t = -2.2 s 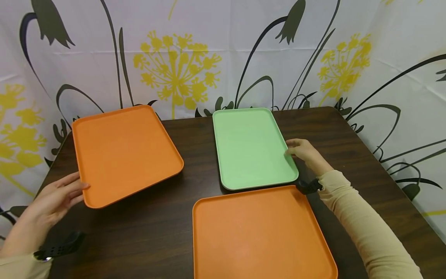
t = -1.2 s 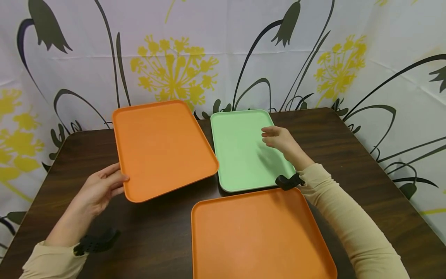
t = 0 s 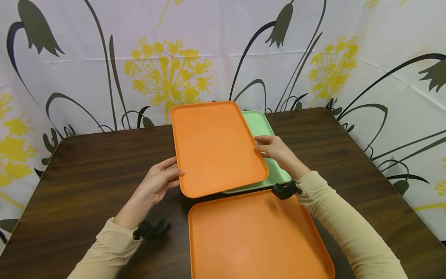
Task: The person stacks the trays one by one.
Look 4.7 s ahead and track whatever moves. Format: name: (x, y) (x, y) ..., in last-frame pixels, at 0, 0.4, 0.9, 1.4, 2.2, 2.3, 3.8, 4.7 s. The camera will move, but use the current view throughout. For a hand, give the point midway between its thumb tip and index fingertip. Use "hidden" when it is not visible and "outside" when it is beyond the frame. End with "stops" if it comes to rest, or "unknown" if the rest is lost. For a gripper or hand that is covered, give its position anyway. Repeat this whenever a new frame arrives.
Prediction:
orange plastic tray: (217, 146) (228, 144) (242, 143) (245, 146) stops
left hand: (174, 163) (187, 159) (201, 159) (204, 161) (208, 160) (209, 161) (202, 171) (193, 206)
right hand: (245, 142) (255, 142) (266, 144) (268, 146) stops

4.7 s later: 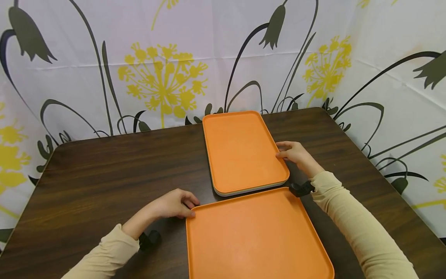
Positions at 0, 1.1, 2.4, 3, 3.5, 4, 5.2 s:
orange plastic tray: (255, 239) (256, 237) (253, 230) (237, 191) (224, 173) (224, 165) (233, 167)
left hand: (190, 209) (192, 203) (187, 190) (165, 172) (156, 167) (159, 164) (178, 174)
right hand: (266, 149) (271, 151) (287, 150) (286, 151) (280, 153) (274, 144) (279, 136)

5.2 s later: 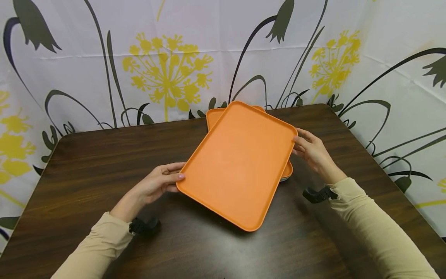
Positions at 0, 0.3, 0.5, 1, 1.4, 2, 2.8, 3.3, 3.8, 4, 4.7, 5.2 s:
orange plastic tray: (237, 163) (238, 157) (238, 149) (239, 135) (243, 134) (244, 140) (247, 140) (248, 140) stops
left hand: (182, 168) (183, 167) (183, 164) (188, 160) (194, 159) (200, 158) (205, 157) stops
right hand: (284, 132) (281, 133) (275, 137) (266, 142) (269, 140) (269, 138) (270, 141) stops

